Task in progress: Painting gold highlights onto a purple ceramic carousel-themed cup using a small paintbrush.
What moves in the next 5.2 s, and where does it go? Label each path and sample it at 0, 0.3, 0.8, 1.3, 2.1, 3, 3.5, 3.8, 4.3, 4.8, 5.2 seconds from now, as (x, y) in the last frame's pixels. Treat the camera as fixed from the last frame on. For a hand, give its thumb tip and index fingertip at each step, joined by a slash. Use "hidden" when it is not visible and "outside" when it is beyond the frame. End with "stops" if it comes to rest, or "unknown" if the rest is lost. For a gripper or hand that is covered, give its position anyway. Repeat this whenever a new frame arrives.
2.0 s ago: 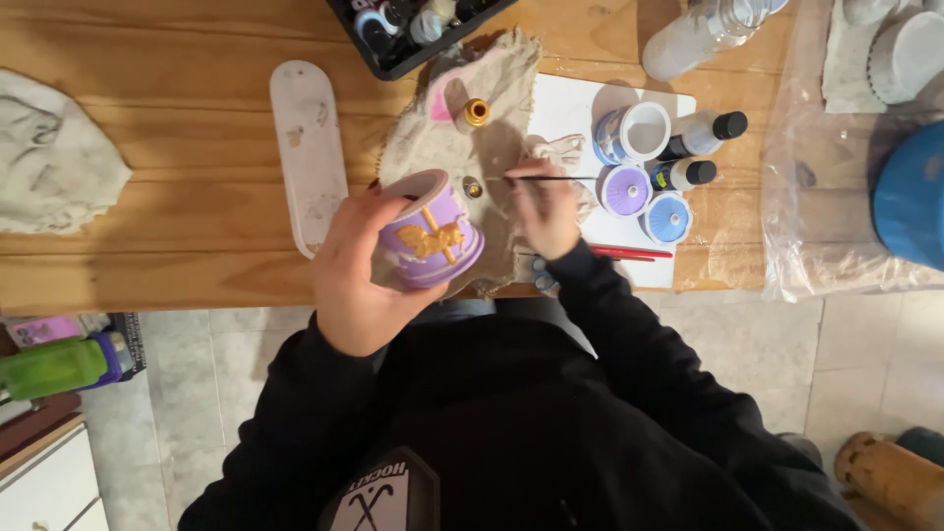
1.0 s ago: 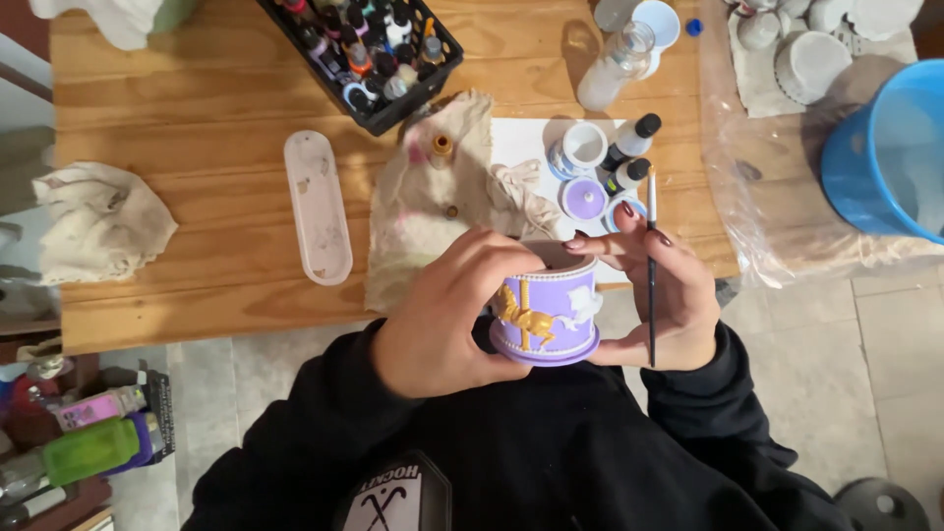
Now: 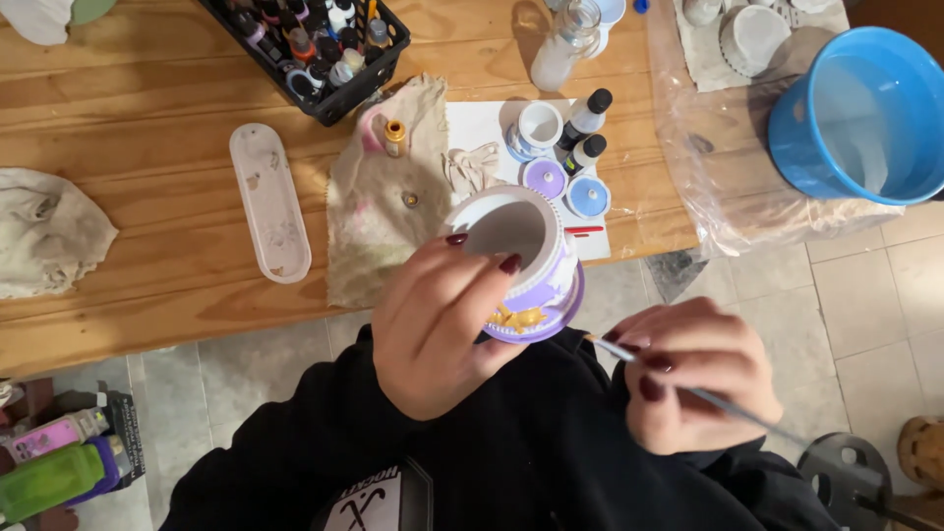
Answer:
purple ceramic carousel cup: (519, 265) (491, 267) (497, 268) (497, 268) (497, 271) (500, 272) (498, 275) (494, 279) (496, 284) stops
thin black paintbrush: (715, 400) (691, 433) (676, 432) (678, 432) (677, 436) (687, 432) (698, 428) (710, 426) (745, 367) (739, 372) (739, 377)
left hand: (533, 311)/(505, 274) (504, 307)/(498, 308) (513, 316)/(508, 311) (515, 317)/(509, 311) (516, 323)/(513, 310) (518, 318)/(509, 315) (519, 320)/(513, 322) (516, 327)/(512, 330) (515, 333)/(526, 352) stops
right hand: (651, 368)/(672, 351) (603, 371)/(646, 376) (588, 367)/(631, 380) (591, 359)/(631, 378) (589, 364)/(631, 380) (596, 370)/(643, 377) (598, 367)/(645, 377) (609, 360)/(655, 369) (633, 344)/(660, 340) (626, 341)/(652, 340) (621, 347)/(648, 343)

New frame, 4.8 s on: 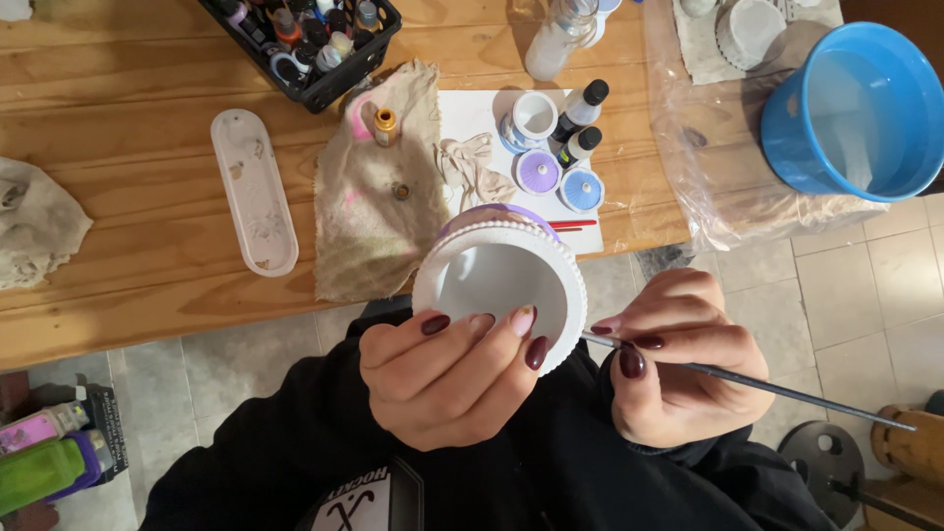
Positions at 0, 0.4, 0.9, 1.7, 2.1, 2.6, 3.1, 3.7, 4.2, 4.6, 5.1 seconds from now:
purple ceramic carousel cup: (500, 288) (501, 288) (501, 289) (499, 290) (504, 297) (481, 327) (309, 256) (320, 226) (320, 220) (334, 214) (452, 293)
thin black paintbrush: (742, 379) (742, 385) (742, 417) (723, 440) (797, 301) (737, 247) (484, 143) (433, 181) (434, 184) (524, 121) (726, 170)
left hand: (523, 335)/(529, 357) (519, 338)/(530, 357) (521, 338)/(531, 357) (516, 339)/(527, 355) (507, 352)/(475, 250) (499, 395)/(494, 303) (337, 302)/(288, 208) (343, 258)/(300, 192) (346, 251)/(309, 189) (363, 250)/(320, 176) (448, 383)/(485, 262)
right hand: (628, 346)/(654, 345) (623, 353)/(650, 348) (611, 363)/(652, 364) (592, 380)/(639, 384) (749, 301)/(761, 282) (628, 282)/(641, 265) (460, 172)/(450, 163) (420, 204)/(414, 197) (421, 205)/(414, 199) (491, 141)/(489, 130) (639, 258)/(648, 235)

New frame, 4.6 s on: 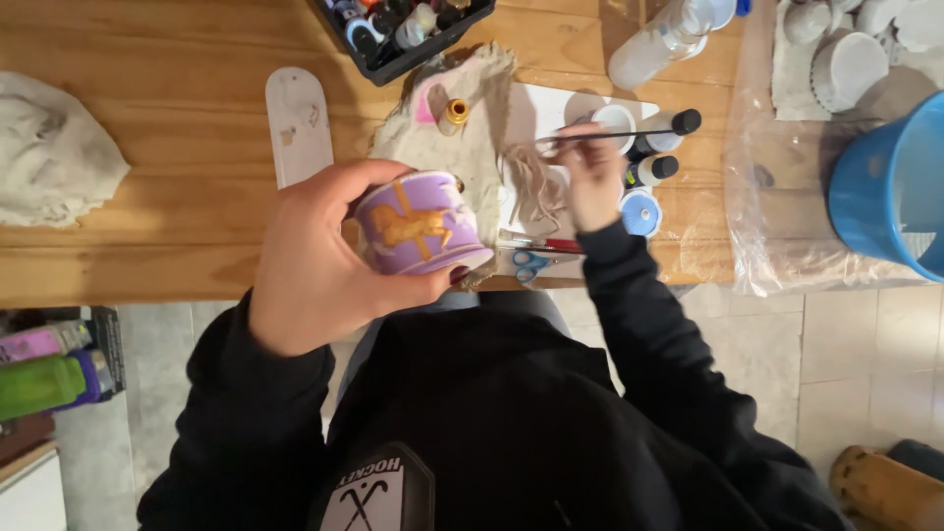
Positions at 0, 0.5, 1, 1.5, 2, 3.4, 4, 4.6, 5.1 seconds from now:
purple ceramic carousel cup: (420, 226) (593, 389) (655, 421) (651, 414) (644, 409) stops
thin black paintbrush: (605, 134) (935, 320) outside outside outside outside (940, 432) stops
left hand: (446, 272)/(411, 179) (570, 486)/(634, 361) (652, 529)/(641, 362) (651, 519)/(658, 345) (655, 511)/(629, 353) (649, 507)/(633, 344) (654, 512)/(650, 343) (651, 504)/(636, 346) (651, 509)/(638, 344)
right hand: (562, 147)/(565, 136) (792, 381)/(807, 357) (769, 412)/(813, 409) (761, 413)/(804, 405) (754, 410)/(800, 403) (757, 420)/(796, 406) (750, 410)/(790, 406) (752, 413)/(791, 409) (756, 420)/(793, 410)

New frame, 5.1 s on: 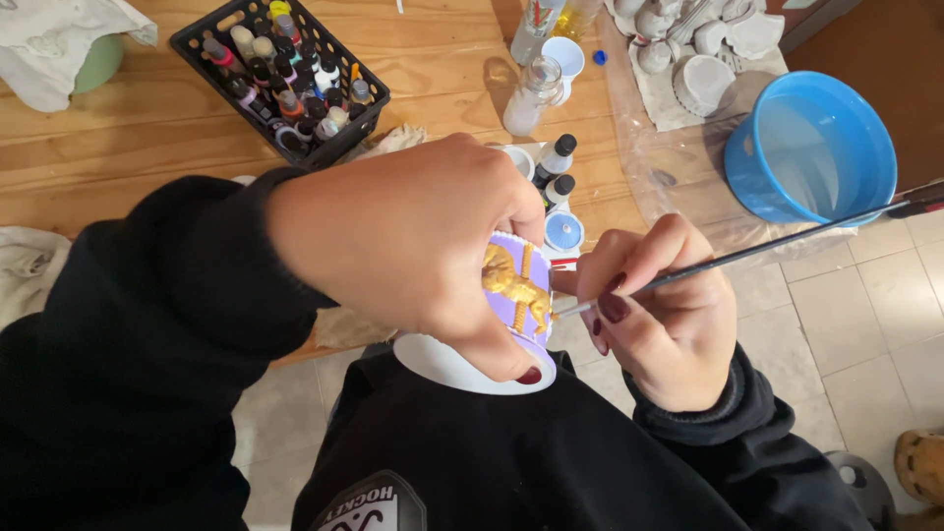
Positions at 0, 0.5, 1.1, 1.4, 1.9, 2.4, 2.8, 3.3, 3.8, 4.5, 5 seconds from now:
purple ceramic carousel cup: (503, 305) (521, 295) (521, 290) (519, 291) (520, 287) (521, 287) (522, 287) (522, 285) (519, 281) (514, 279) (499, 282)
thin black paintbrush: (729, 258) (734, 311) (725, 304) (711, 301) (704, 312) (702, 314) (702, 312) (704, 311) (701, 306) (699, 311) (738, 331)
left hand: (517, 375)/(500, 268) (510, 346)/(500, 256) (509, 343)/(505, 249) (504, 339)/(502, 251) (511, 339)/(502, 243) (510, 347)/(497, 250) (510, 343)/(497, 250) (513, 336)/(492, 246) (510, 333)/(494, 241) (510, 329)/(480, 241) (485, 353)/(520, 221)
right hand: (612, 302)/(636, 284) (638, 316)/(658, 303) (656, 302)/(666, 304) (625, 303)/(645, 299) (603, 300)/(628, 296) (598, 296)/(623, 295) (598, 293)/(624, 292) (600, 293)/(623, 296) (597, 289)/(623, 288) (593, 295)/(619, 295) (669, 303)/(692, 301)

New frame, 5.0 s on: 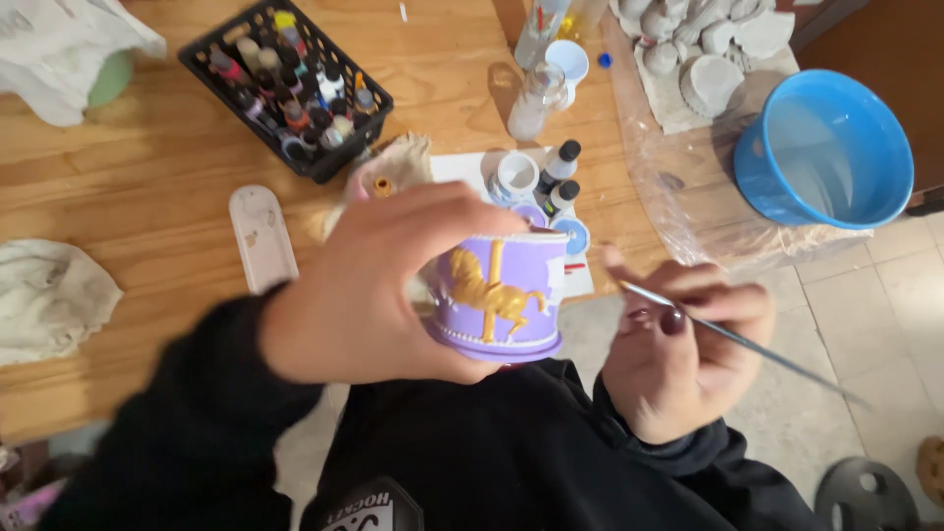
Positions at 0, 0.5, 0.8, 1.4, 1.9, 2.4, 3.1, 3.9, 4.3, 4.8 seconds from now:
purple ceramic carousel cup: (499, 295) (483, 252) (469, 269) stops
thin black paintbrush: (742, 342) (692, 407) (687, 399) (671, 415) (667, 416) (665, 416) (665, 417) (672, 419) (675, 419) (696, 404)
left hand: (486, 365)/(518, 235) (487, 297)/(473, 301) (473, 324)/(470, 347) (466, 331)/(481, 355) (463, 337)/(483, 355) (468, 333)/(484, 354) (466, 338)/(490, 353) stops
right hand: (671, 314)/(695, 311) (607, 344)/(635, 345) (608, 345)/(630, 352) (593, 340)/(609, 362) (586, 340)/(605, 359) (584, 343)/(603, 356) (583, 344)/(603, 356) (582, 342)/(598, 357) (584, 343)/(600, 355) (602, 344)/(624, 343)

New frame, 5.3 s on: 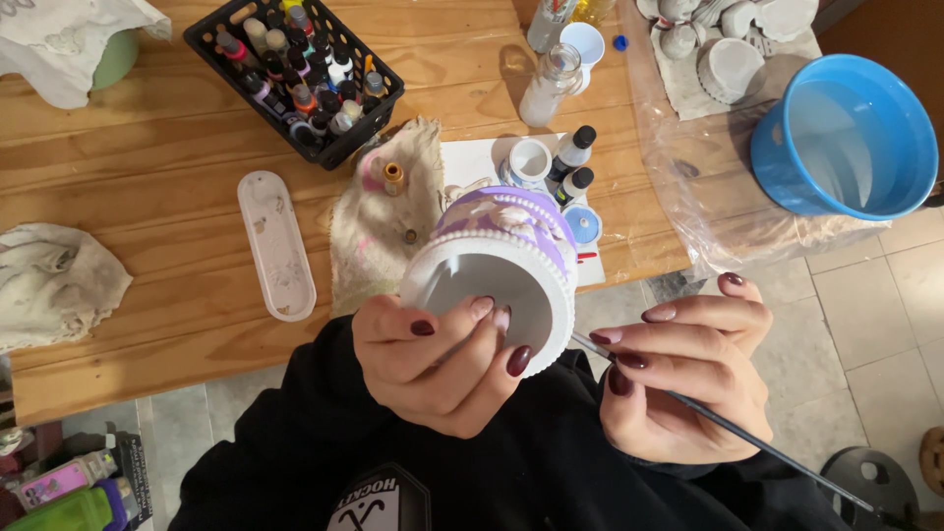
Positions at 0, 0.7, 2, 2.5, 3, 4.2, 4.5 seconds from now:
purple ceramic carousel cup: (491, 279) (491, 278) (508, 303) (507, 305) (508, 306) (508, 311) (495, 313)
thin black paintbrush: (720, 420) (712, 431) (716, 417) (711, 409) (715, 413) (733, 383) (765, 313)
left hand: (490, 339)/(514, 359) (487, 341)/(512, 357) (500, 372)/(493, 265) (503, 377)/(491, 262) (507, 374)/(492, 262) (499, 379)/(488, 264) (489, 384)/(496, 253)
right hand: (618, 352)/(640, 355) (611, 354)/(634, 361) (611, 357)/(659, 366) (609, 355)/(653, 363) (610, 356)/(654, 363) (654, 346)/(695, 346) (700, 298)/(709, 275)

